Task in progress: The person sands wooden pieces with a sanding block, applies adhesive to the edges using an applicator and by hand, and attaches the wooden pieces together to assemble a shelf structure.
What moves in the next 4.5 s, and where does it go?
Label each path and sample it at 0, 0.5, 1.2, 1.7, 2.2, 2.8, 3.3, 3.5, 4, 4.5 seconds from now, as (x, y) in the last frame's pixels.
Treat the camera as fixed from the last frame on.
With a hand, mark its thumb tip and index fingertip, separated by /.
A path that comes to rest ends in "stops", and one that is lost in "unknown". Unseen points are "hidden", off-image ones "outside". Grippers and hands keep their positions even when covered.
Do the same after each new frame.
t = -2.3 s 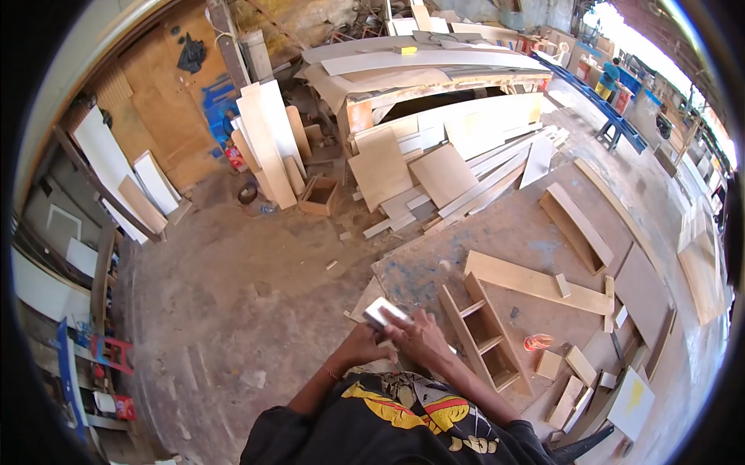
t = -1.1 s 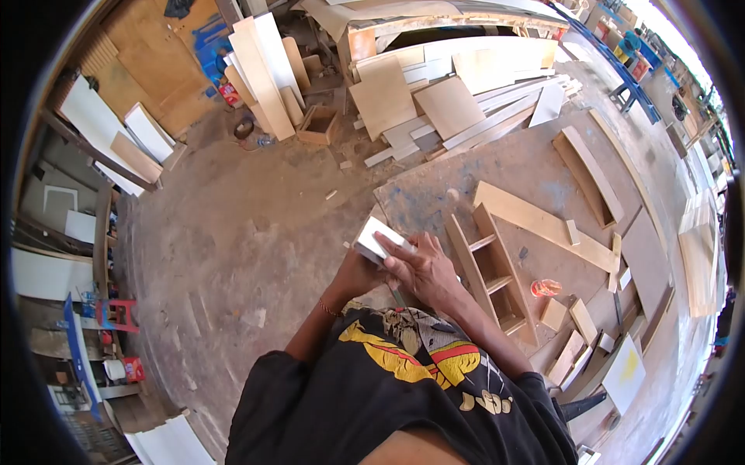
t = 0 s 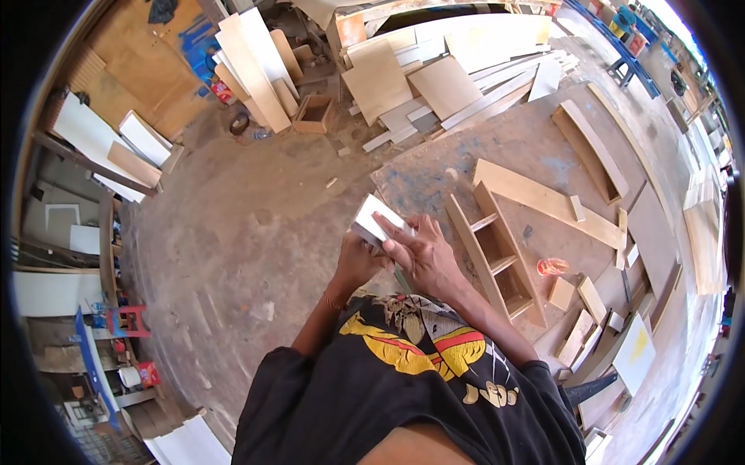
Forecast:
white-backed sanding block: (396, 232) (411, 206) (415, 216) (417, 229) (414, 236) (412, 232) (413, 239) (412, 237) (409, 229) (401, 233)
small square plywood piece: (382, 252) (393, 236) (395, 244) (391, 244) (384, 248) (399, 260) (389, 257) (409, 270) (396, 260) (380, 262)
left hand: (405, 274)/(389, 228) (409, 251)/(396, 218) (407, 269)/(399, 219) (383, 282)/(399, 225) (373, 274)/(397, 237) (382, 279)/(415, 254) (374, 273)/(403, 249) (387, 286)/(424, 267) (377, 276)/(412, 252) (384, 241)/(388, 224)
right hand: (384, 247)/(378, 217) (400, 210)/(398, 185) (409, 211)/(408, 192) (415, 214)/(409, 195) (411, 227)/(402, 207) (405, 212)/(396, 199) (406, 224)/(400, 209) (403, 218)/(393, 208) (403, 213)/(396, 203) (379, 238)/(377, 209)

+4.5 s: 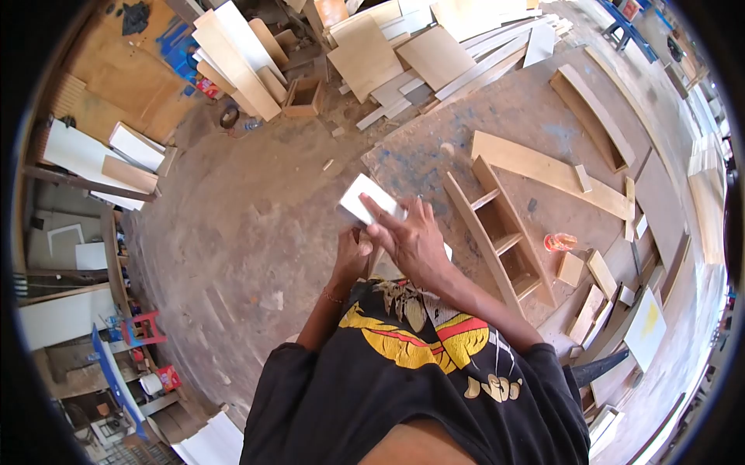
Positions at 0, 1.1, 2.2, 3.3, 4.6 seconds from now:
white-backed sanding block: (393, 223) (398, 230) (412, 213) (410, 236) (409, 213)
small square plywood piece: (375, 253) (378, 223) (390, 236) (382, 248) (390, 239)
left hand: (376, 232)/(381, 212) (365, 219)/(373, 193) (397, 247)/(395, 217) (380, 267)/(395, 233) (394, 257)/(394, 215)
right hand: (370, 231)/(365, 199) (402, 201)/(390, 196) (413, 192)/(407, 175) (403, 223)/(393, 209) (401, 203)/(401, 180)

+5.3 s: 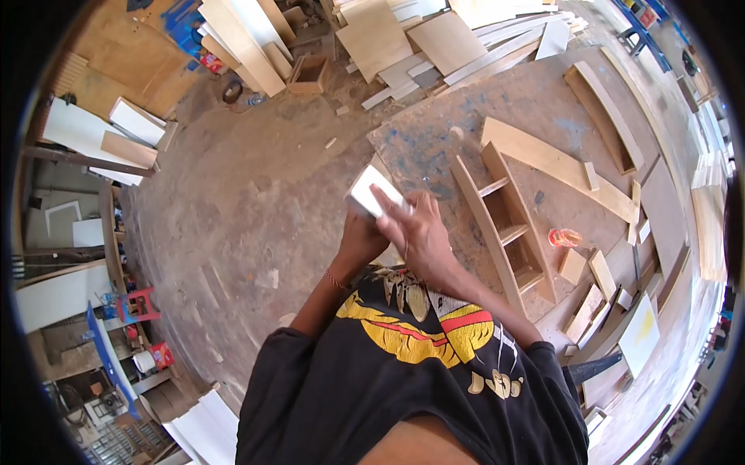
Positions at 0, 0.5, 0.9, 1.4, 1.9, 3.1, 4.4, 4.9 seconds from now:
white-backed sanding block: (393, 212) (409, 197) (410, 198) (404, 210) (399, 217) (405, 207) (408, 122) (401, 109)
small square plywood piece: (383, 230) (398, 228) (398, 229) (393, 230) hidden (389, 231) (386, 150) (402, 135)
left hand: (398, 225)/(396, 205) (402, 235)/(398, 205) (402, 236)/(399, 208) (401, 232)/(395, 204) (403, 233)/(403, 212) (393, 230)/(391, 199) (385, 157)/(400, 130) (396, 139)/(412, 124)
right hand: (379, 223)/(376, 190) (393, 193)/(394, 169) (392, 195)/(394, 172) (380, 212)/(378, 186) (374, 224)/(373, 192) (383, 211)/(383, 182) (390, 113)/(403, 98) (377, 102)/(398, 84)

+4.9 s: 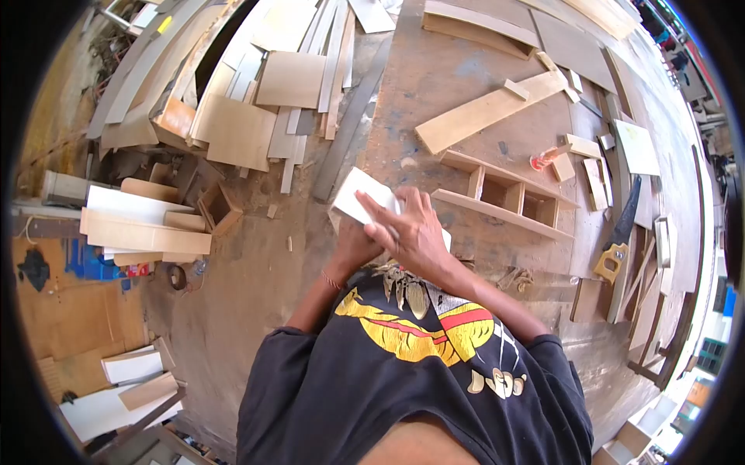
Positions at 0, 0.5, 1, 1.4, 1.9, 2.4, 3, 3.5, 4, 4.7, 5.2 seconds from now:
white-backed sanding block: (390, 216) (425, 175) (462, 140) (456, 159) (463, 140) (472, 120) (432, 155) (437, 209) (492, 244) (565, 233) (542, 209)
small square plywood piece: (394, 225) (401, 201) (417, 166) (419, 140) (412, 168) (416, 161) (397, 185) (413, 175) (462, 200) (489, 194) (501, 192)
left hand: (391, 231)/(389, 206) (400, 206)/(406, 175) (419, 190)/(432, 150) (416, 126)/(421, 125) (408, 131)/(422, 133) (400, 125)/(416, 126) (391, 150)/(405, 148) (419, 193)/(424, 181) (481, 224)/(476, 196) (468, 185)/(490, 177) (486, 195)/(478, 184)
right hand: (366, 230)/(361, 195) (400, 171)/(403, 142) (456, 122)/(453, 110) (482, 131)/(453, 138) (430, 139)/(435, 104) (436, 118)/(446, 83) (399, 163)/(400, 124) (405, 215)/(400, 180) (461, 257)/(457, 223) (566, 248)/(552, 202) (533, 213)/(524, 189)

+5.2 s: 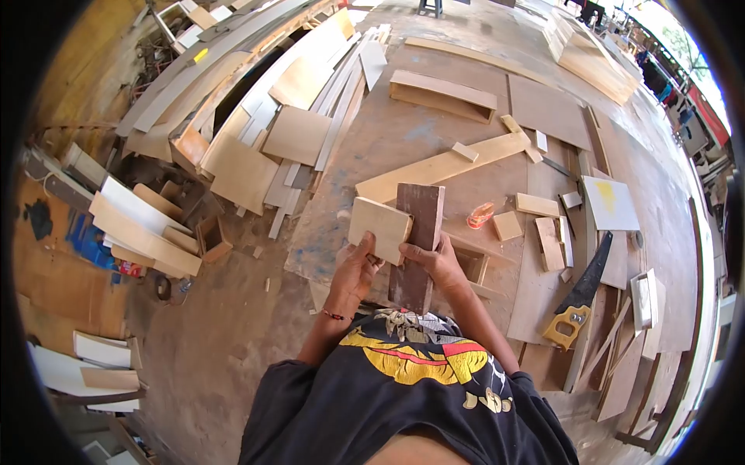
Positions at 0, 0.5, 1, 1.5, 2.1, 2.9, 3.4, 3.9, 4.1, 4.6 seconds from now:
white-backed sanding block: (417, 246) (411, 230) (402, 218) (376, 227) (381, 219) (376, 225) (385, 209) (384, 210) (377, 238) (380, 211)
small square plywood piece: (380, 230) (379, 231) (370, 240) (366, 246) (370, 244) (373, 249) (384, 250) (382, 250) (381, 249) (377, 246)
left hand: (364, 232)/(372, 227) (383, 240)/(359, 198) (376, 252)/(371, 226) (381, 253)/(371, 223) (383, 248)/(376, 223) (389, 253)/(378, 225) (392, 256)/(378, 218) (387, 255)/(375, 222) (381, 251)/(372, 227) (389, 249)/(377, 220)
right hand: (400, 247)/(401, 228) (395, 249)/(389, 226) (392, 204)/(392, 179) (360, 241)/(357, 209) (362, 232)/(363, 202) (360, 233)/(360, 202) (366, 219)/(369, 191) (364, 222)/(363, 195) (354, 249)/(351, 217) (361, 226)/(361, 196)

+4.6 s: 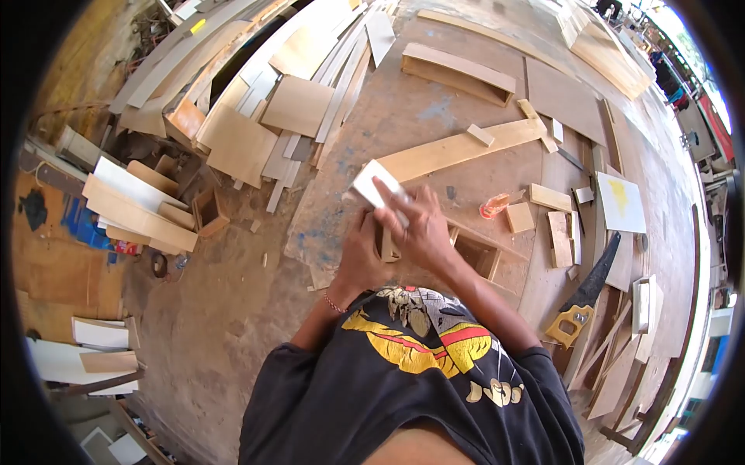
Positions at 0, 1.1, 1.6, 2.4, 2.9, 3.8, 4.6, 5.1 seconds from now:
white-backed sanding block: (396, 206) (389, 234) (398, 227) (414, 230) (386, 256) (387, 252) (398, 222) (393, 231)
small square plywood piece: (389, 242) (364, 242) (380, 248) (382, 245) (357, 207) (351, 207) (372, 258) (367, 257)
left hand: (402, 246)/(390, 213) (387, 253)/(384, 219) (395, 254)/(388, 220) (373, 229)/(379, 213) (339, 205)/(366, 206) (351, 212)/(374, 207) (360, 216)/(369, 201) (358, 212)/(374, 200)
right hand: (374, 222)/(374, 187) (369, 246)/(368, 207) (376, 235)/(377, 201) (419, 203)/(400, 206) (361, 271)/(355, 234) (358, 261)/(349, 224) (360, 237)/(350, 198) (358, 245)/(349, 206)

